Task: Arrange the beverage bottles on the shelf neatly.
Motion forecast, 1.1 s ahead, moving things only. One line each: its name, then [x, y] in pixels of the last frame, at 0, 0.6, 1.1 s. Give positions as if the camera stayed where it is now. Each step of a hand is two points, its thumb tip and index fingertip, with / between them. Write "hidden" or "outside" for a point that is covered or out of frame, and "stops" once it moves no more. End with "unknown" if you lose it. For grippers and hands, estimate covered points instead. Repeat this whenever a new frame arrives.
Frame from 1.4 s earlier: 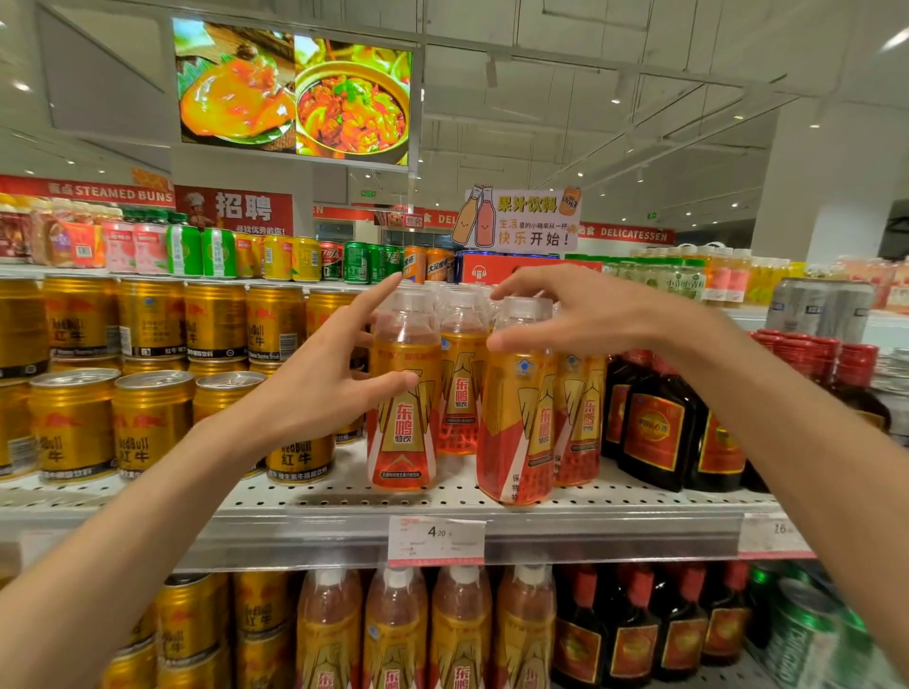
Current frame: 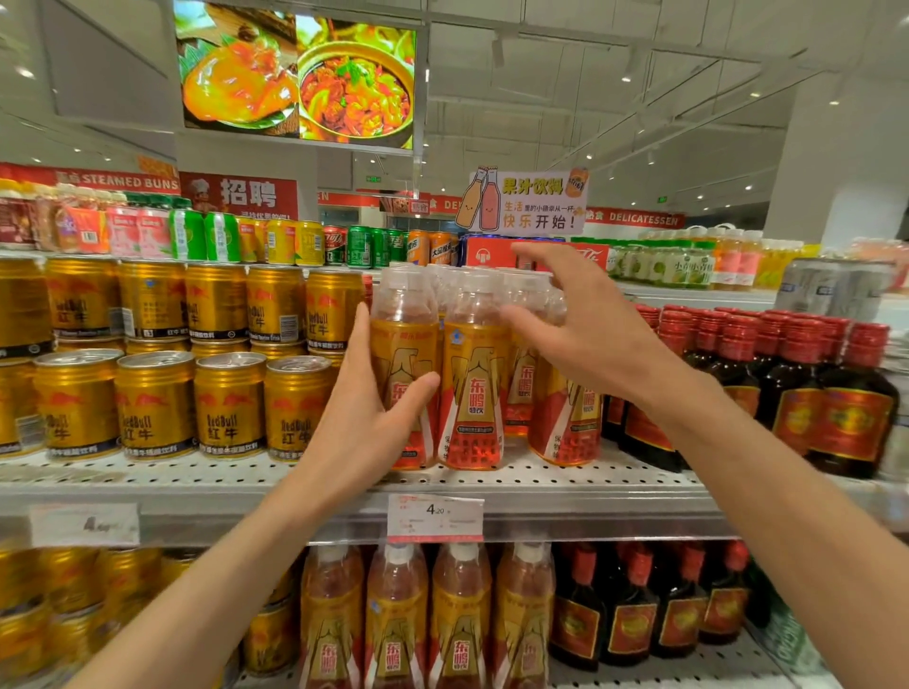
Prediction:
orange energy drink bottle with clear cap: [571, 379] [572, 376] [537, 375]
left hand: [437, 372]/[360, 291] [437, 390]/[387, 330] [430, 388]/[381, 326]
right hand: [498, 310]/[512, 241] [550, 392]/[605, 346] [510, 393]/[569, 349]

